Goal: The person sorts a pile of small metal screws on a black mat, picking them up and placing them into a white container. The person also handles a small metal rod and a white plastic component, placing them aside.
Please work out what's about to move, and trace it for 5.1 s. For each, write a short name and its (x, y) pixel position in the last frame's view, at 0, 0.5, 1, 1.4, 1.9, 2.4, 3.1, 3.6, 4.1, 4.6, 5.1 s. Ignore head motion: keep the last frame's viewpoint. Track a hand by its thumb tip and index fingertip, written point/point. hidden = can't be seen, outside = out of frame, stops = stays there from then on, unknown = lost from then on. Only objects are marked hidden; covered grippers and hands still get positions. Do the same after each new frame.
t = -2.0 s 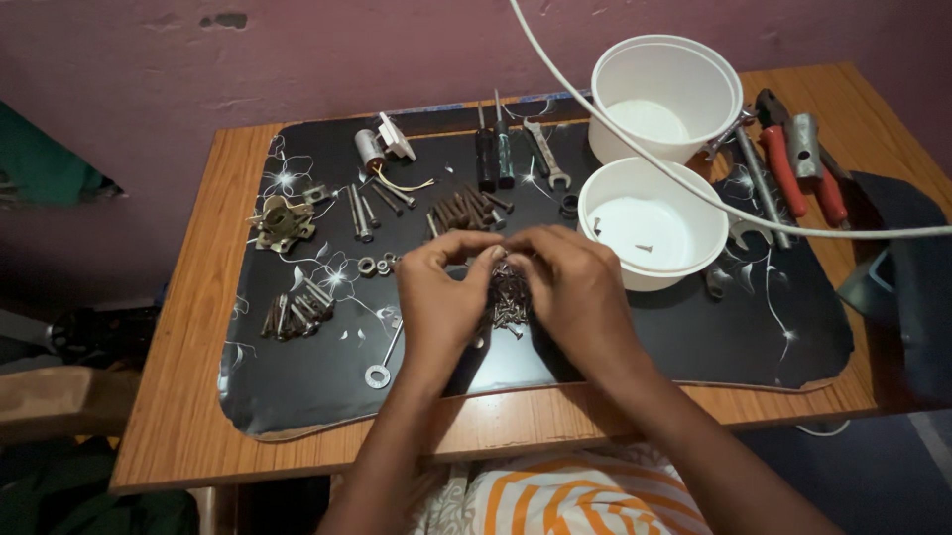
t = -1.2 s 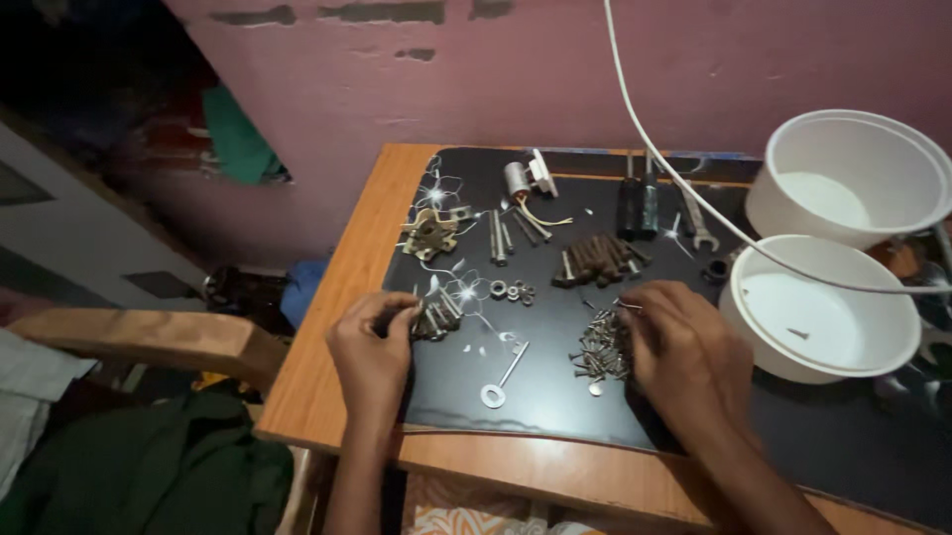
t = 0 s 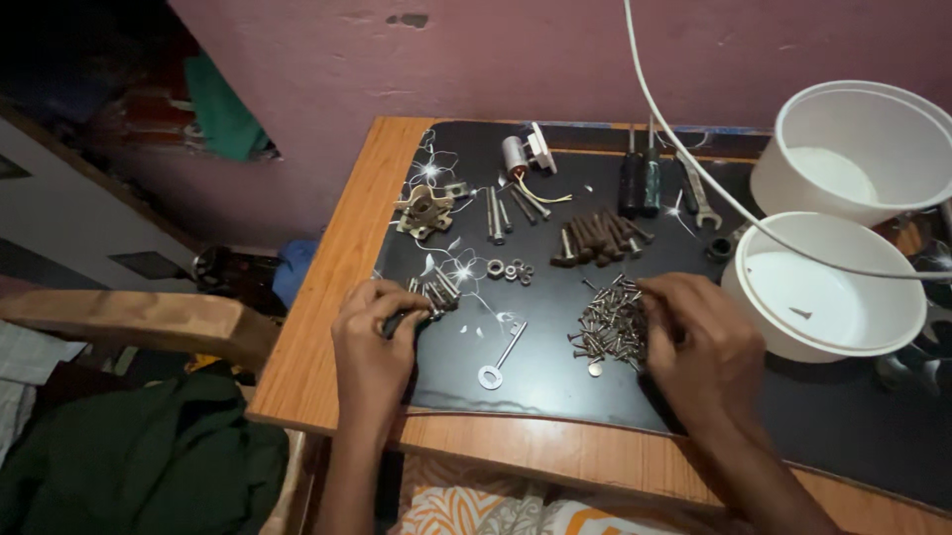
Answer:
small thin screw: (640, 288) hidden hidden hidden (713, 335) (713, 335) (713, 335) (713, 335) (713, 335) (713, 335) hidden
stubby dark hex bolt: hidden hidden hidden hidden hidden hidden (340, 272) (369, 255) (433, 244) (490, 234) (488, 231)
left hand: (420, 313)/(420, 301) (431, 308)/(434, 290) (597, 365)/(602, 340) (549, 361)/(549, 327) (502, 366)/(499, 345) (522, 404)/(505, 366) (360, 258)/(352, 255) (377, 240)/(379, 230) (483, 226)/(492, 209) (501, 249)/(485, 219) (490, 245)/(484, 225)
right hand: (651, 306)/(649, 287) (674, 322)/(674, 304) (677, 381)/(686, 363) (654, 373)/(661, 356) (610, 357)/(613, 348) (562, 357)/(566, 346) (553, 350)/(552, 337) (542, 354)/(546, 334) (580, 343)/(581, 330) (601, 293)/(591, 269) (550, 205)/(543, 202)

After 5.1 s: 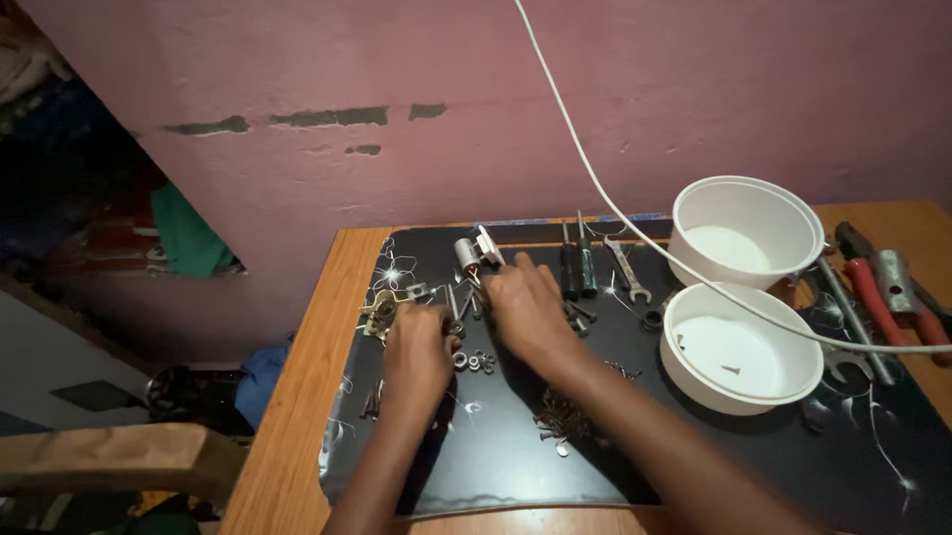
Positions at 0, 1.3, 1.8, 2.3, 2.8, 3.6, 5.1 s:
left hand: (455, 341)/(447, 323) (568, 397)/(570, 371) (603, 434)/(600, 408) (606, 442)/(602, 419) (604, 439)/(599, 415) (589, 420)/(596, 392) (550, 401)/(557, 384)
right hand: (505, 300)/(499, 298) (631, 424)/(621, 392) (617, 438)/(615, 421) (618, 443)/(624, 424) (620, 444)/(624, 429) (671, 428)/(648, 400) (665, 420)/(668, 415)

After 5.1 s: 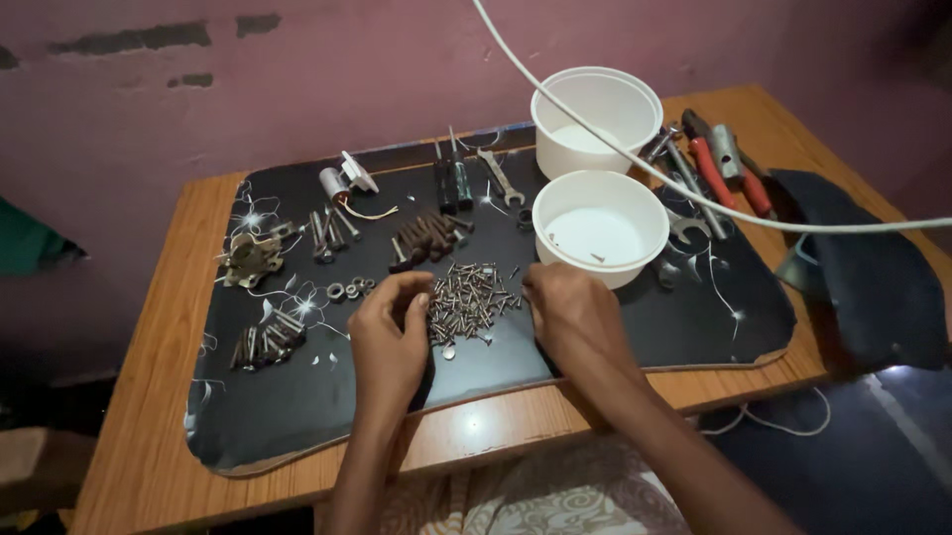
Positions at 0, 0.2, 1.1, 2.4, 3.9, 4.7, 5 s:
small metal screws (first handful): hidden hidden hidden (505, 288) (480, 287) (585, 216) (587, 216)
right hand: (530, 293)/(533, 289) (520, 286)/(521, 283) (480, 307)/(477, 293) (506, 274)/(498, 283) (456, 281)/(461, 286) (567, 216)/(592, 208) (582, 221)/(574, 211)

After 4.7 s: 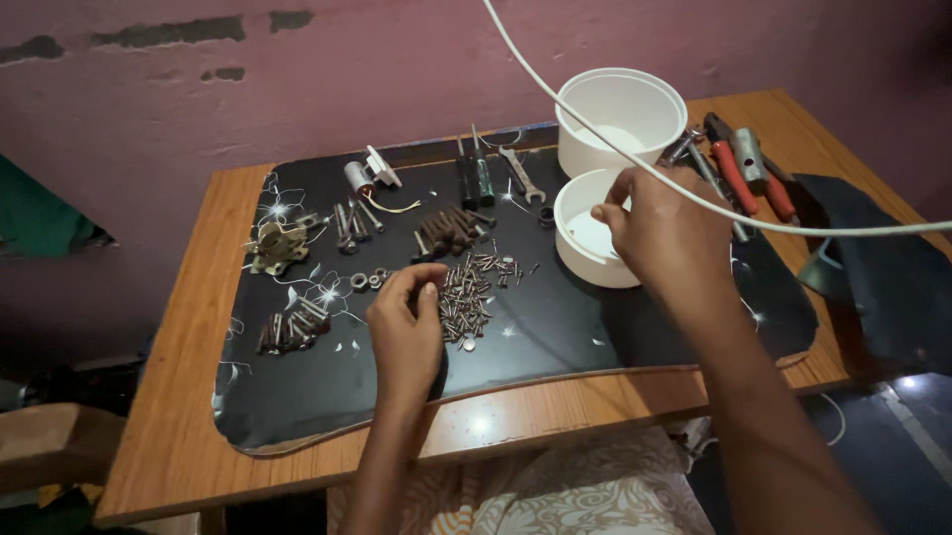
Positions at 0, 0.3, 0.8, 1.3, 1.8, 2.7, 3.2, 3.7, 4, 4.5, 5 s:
small metal screws (first handful): (611, 211) (611, 211) (604, 235) (613, 225) (621, 253) stops
right hand: (593, 211)/(617, 203) (606, 217)/(598, 206) (615, 237)/(595, 233) (622, 214)/(598, 213) (622, 236)/(594, 219) (522, 289)/(504, 262) (494, 301)/(494, 288) (536, 249)/(511, 250) (521, 266)/(517, 260) (499, 309)/(514, 290) (512, 274)/(512, 279)

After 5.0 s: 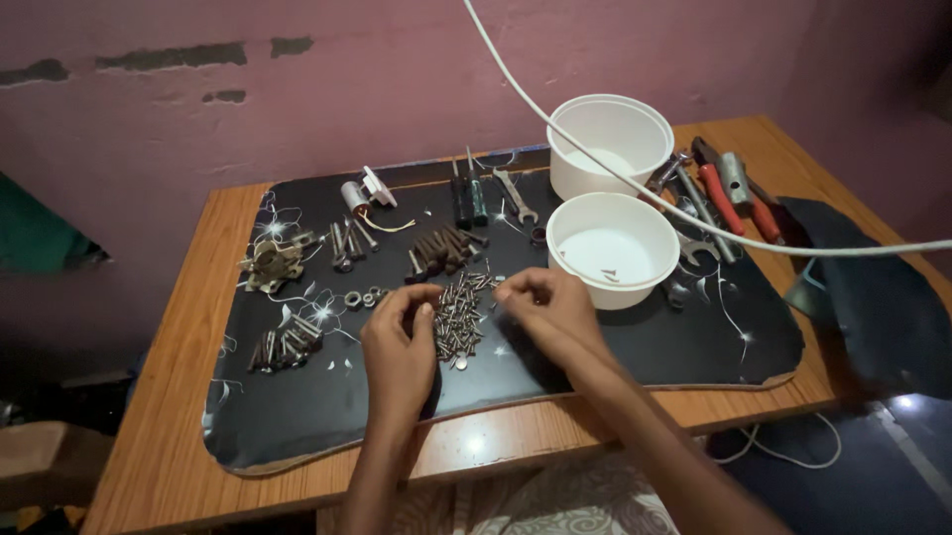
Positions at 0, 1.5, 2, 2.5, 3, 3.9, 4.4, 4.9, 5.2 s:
small metal screws (second handful): (507, 294) hidden hidden hidden (563, 301) (530, 290) (504, 296) (566, 255) (607, 229)
right hand: (501, 293)/(502, 297) (524, 299)/(523, 277) (524, 312)/(533, 307) (518, 318)/(538, 300) (572, 260)/(555, 287) (534, 273)/(517, 281) (493, 305)/(498, 297) (591, 185)/(595, 232) (595, 221)/(615, 242)

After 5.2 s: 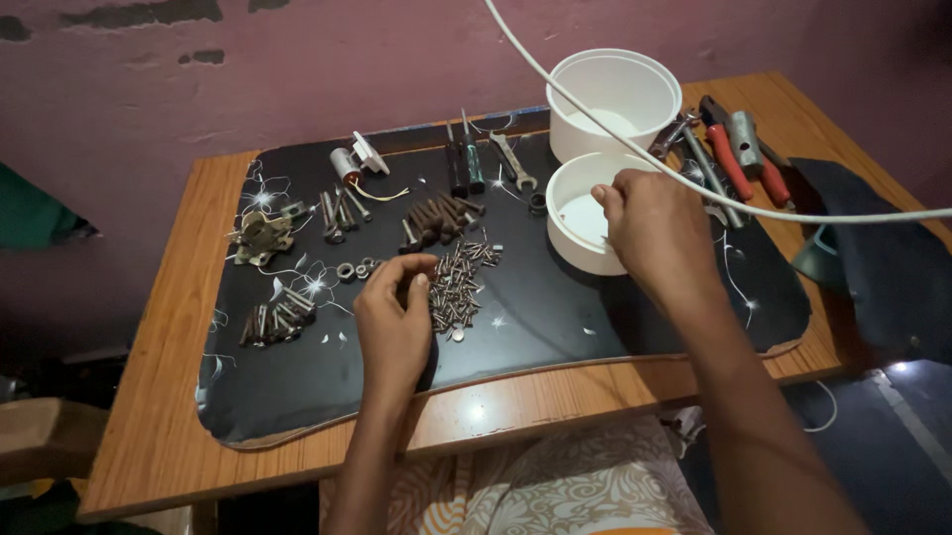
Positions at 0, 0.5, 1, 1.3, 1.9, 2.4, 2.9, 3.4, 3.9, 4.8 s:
small metal screws (second handful): (607, 198) (587, 196) (596, 200) stops
small metal screws (third handful): hidden hidden hidden (488, 258) (496, 250) (486, 267) (500, 270) (510, 266) (478, 276) (471, 275)
right hand: (594, 190)/(614, 212) (579, 186)/(587, 188) (497, 266)/(491, 256) (493, 273)/(486, 268) (507, 233)/(489, 246) (485, 275)/(482, 261) (496, 280)/(503, 260) (517, 255)/(501, 267) (475, 284)/(476, 274) (468, 281)/(470, 268)

